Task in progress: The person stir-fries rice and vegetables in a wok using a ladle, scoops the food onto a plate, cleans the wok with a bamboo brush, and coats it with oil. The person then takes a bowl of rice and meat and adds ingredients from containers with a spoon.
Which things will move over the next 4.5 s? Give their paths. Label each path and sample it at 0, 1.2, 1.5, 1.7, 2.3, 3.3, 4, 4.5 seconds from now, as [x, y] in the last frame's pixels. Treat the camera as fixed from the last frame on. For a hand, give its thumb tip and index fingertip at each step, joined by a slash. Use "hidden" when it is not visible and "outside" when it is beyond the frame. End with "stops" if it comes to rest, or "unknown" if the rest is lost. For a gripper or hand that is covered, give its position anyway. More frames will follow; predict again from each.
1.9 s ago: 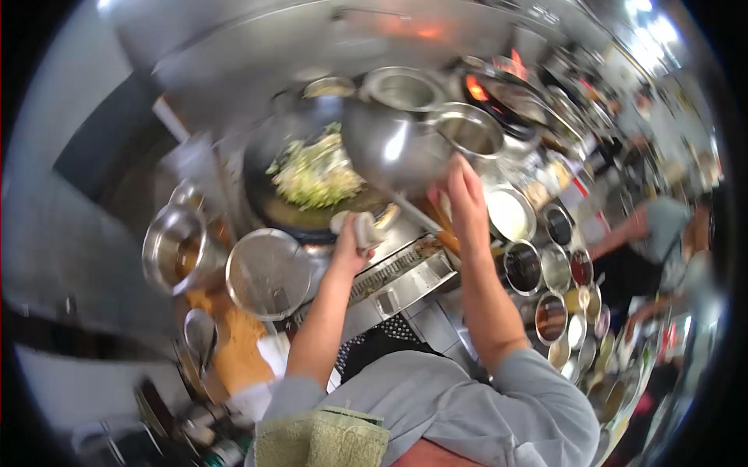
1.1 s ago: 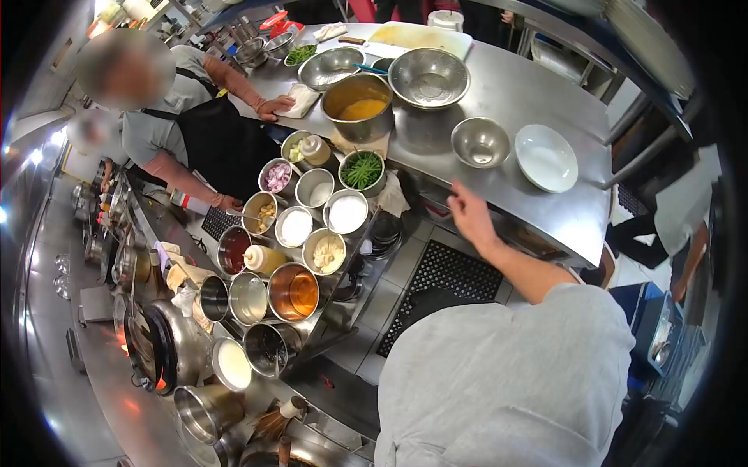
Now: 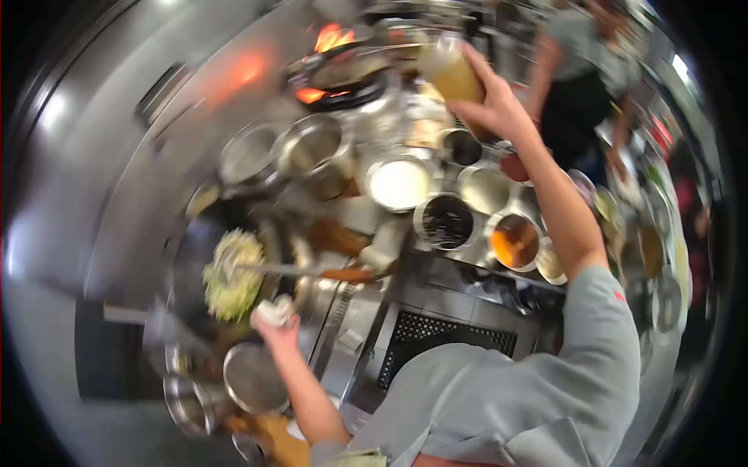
yellow squeeze bottle: [453, 76] [555, 172] [539, 183] [530, 198] hidden hidden hidden [472, 224]
steel ladle with wooden handle: [292, 271] [292, 271] [292, 271] [292, 271] [263, 272] [292, 257] [282, 265] [266, 284]
folded white cloth: [276, 311] [275, 311] [274, 313] [277, 312] [273, 311] [278, 317] [281, 322] [266, 323]
left hand: [255, 304]/[272, 296] [254, 306]/[280, 296] [255, 306]/[274, 298] [253, 310]/[270, 302] [257, 305]/[273, 300] [270, 314]/[272, 310] [270, 318]/[272, 313] [253, 318]/[260, 315]
right hand: [456, 107]/[460, 49] [543, 179]/[567, 155] [528, 189]/[552, 167] [533, 187]/[551, 166] [298, 280]/[280, 267] [349, 238]/[320, 232] [313, 268]/[310, 269] [286, 274]/[277, 276]

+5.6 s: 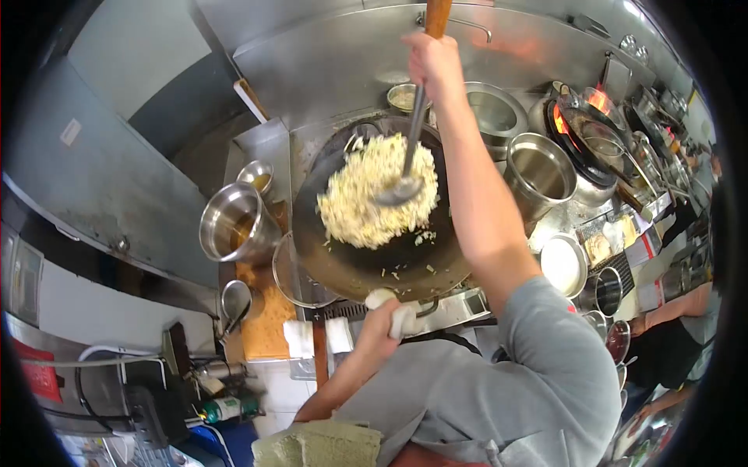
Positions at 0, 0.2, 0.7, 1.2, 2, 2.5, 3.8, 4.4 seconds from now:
steel ladle with wooden handle: [416, 123] [404, 137] [419, 75] [428, 133] [412, 128] [418, 130] [418, 101] [444, 147]
large black wok: [383, 214] [393, 182] [390, 202] [385, 171] [384, 172] [382, 174] [389, 207] [383, 170]
folded white cloth: [396, 314] [398, 262] [399, 297] [384, 247] [383, 246] [385, 249] [407, 299] [385, 248]
left hand: [398, 292]/[398, 278] [396, 252]/[401, 253] [393, 276]/[395, 270] [383, 233]/[388, 241] [385, 235]/[392, 241] [383, 233]/[389, 242] [402, 287]/[402, 281] [382, 229]/[393, 242]
right hand: [409, 41]/[416, 57] [393, 90]/[397, 102] outside [405, 72]/[420, 84] [403, 69]/[421, 88] [407, 99]/[420, 116] [421, 35]/[425, 50] [431, 91]/[442, 107]

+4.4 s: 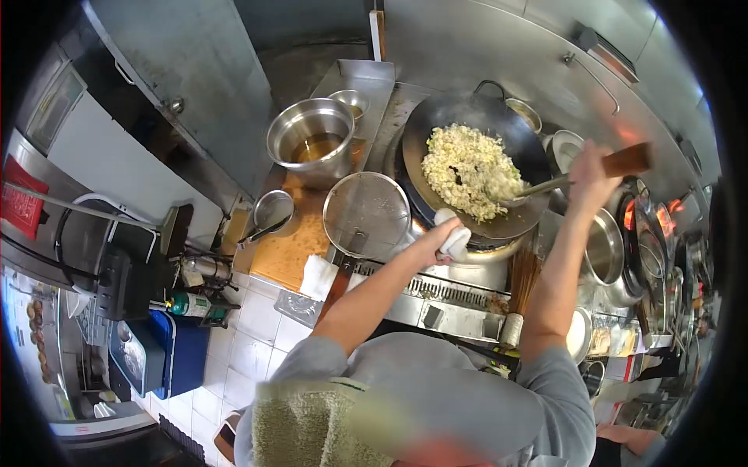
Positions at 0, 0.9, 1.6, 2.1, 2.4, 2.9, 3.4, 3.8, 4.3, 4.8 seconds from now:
steel ladle with wooden handle: [557, 183] [581, 182] [561, 162] [599, 172] [594, 145] [569, 198] [586, 141] [589, 177] [563, 157] [539, 157]
large black wok: [476, 166] [491, 166] [497, 178] [484, 210] [484, 207] [495, 183] [472, 212] [482, 200] [489, 190] [477, 170]
folded white cloth: [453, 237] [454, 241] [459, 246] [453, 308] [446, 307] [461, 250] [434, 311] [444, 291] [460, 268] [453, 235]
left hand: [460, 219]/[462, 235] [460, 224]/[460, 236] [461, 236]/[461, 235] [460, 286]/[459, 277] [452, 287]/[453, 275] [462, 235]/[469, 245] [437, 289]/[439, 279] [449, 277]/[450, 273] [459, 259]/[460, 257] [458, 219]/[462, 228]
right hand: [587, 138]/[589, 156] [574, 143]/[576, 166] [576, 125]/[573, 134] [628, 124]/[628, 143] [618, 101]/[616, 114] [581, 151]/[576, 162] [614, 92]/[615, 109] [619, 132]/[615, 147] [580, 120]/[575, 136] [560, 112]/[565, 127]

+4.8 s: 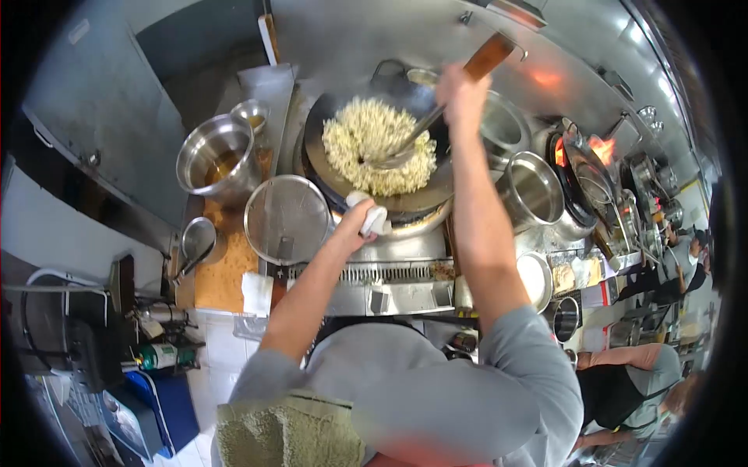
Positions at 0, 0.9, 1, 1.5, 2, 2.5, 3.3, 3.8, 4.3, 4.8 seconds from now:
steel ladle with wooden handle: [434, 114] [422, 128] [404, 121] [434, 118] [436, 138] [503, 102] [501, 165] [456, 240] [495, 278] [467, 272]
large black wok: [380, 146] [375, 143] [372, 149] [377, 136] [381, 141] [397, 183] [398, 184] [412, 147] [413, 157] [394, 165]
folded white cloth: [372, 216] [372, 219] [372, 220] [373, 220] [380, 217] [397, 291] [378, 292] [370, 221] [374, 225] [377, 254]
left hand: [372, 199]/[379, 207] [374, 202]/[381, 211] [373, 202]/[381, 211] [373, 200]/[380, 211] [381, 203]/[383, 203] [397, 271]/[397, 261] [379, 259]/[383, 255] [373, 198]/[377, 206] [385, 218]/[391, 216] [376, 226]/[381, 224]
right hand: [448, 64]/[455, 78] [439, 76]/[446, 90] [424, 86]/[436, 104] [444, 87]/[453, 103] [447, 69]/[449, 83] [520, 57]/[524, 73] [536, 173]/[528, 161] [461, 272]/[459, 243] [498, 309]/[489, 309] [492, 332]/[481, 330]

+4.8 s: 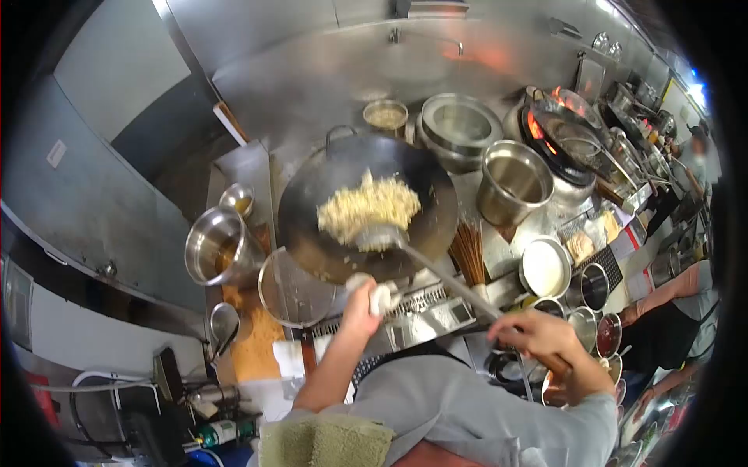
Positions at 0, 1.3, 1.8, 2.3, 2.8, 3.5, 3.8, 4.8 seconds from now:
steel ladle with wooden handle: [458, 288] [406, 312] [482, 399] [453, 401] outside outside hidden outside
large black wok: [368, 210] [382, 220] [454, 316] [439, 316] [456, 436] outside outside outside
folded white cloth: [379, 295] [377, 311] [414, 382] [387, 377] outside outside outside [307, 458]
left hand: [370, 270]/[374, 267] [367, 296]/[373, 298] [422, 373]/[424, 364] [401, 374]/[403, 365] outside outside outside [314, 458]/[315, 460]
right hand: [500, 337]/[489, 338] [421, 320]/[420, 324] [482, 399]/[479, 404] [447, 402]/[445, 411] outside outside unknown

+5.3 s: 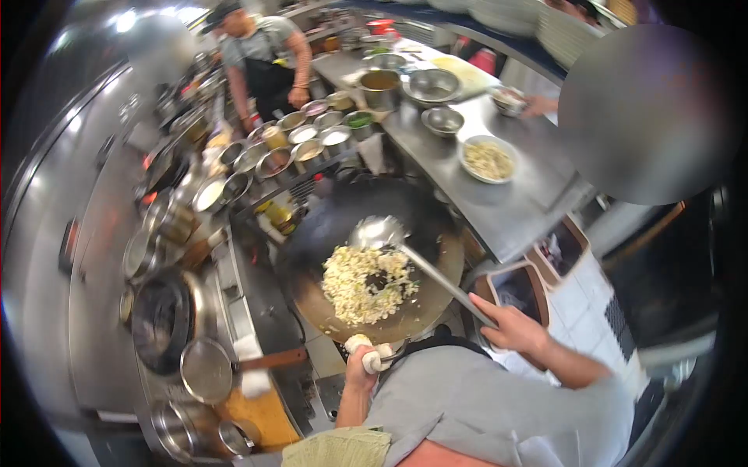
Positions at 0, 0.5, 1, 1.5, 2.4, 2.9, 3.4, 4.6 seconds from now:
steel ladle with wooden handle: [452, 288] [469, 249] [436, 266] [458, 326] [528, 199] [518, 204] [457, 161] [504, 180]
large black wok: [372, 259] [366, 245] [344, 226] [382, 291] [385, 253] [385, 236] [397, 153] [420, 114]
folded white cloth: [370, 354] [375, 350] [367, 328] [374, 355] [375, 330] [382, 318] [400, 235] [419, 182]
left hand: [368, 346]/[374, 346] [366, 331]/[376, 320] [370, 324]/[370, 318] [369, 341]/[377, 342] [372, 320]/[376, 319] [376, 305]/[384, 306] [397, 229]/[399, 231] [419, 176]/[420, 174]
right hand: [488, 329]/[475, 293] [485, 314]/[485, 272] [452, 312]/[450, 279] [473, 328]/[468, 325] [528, 230]/[536, 206] [525, 243]/[529, 216] [476, 193]/[474, 169] [537, 203]/[526, 186]

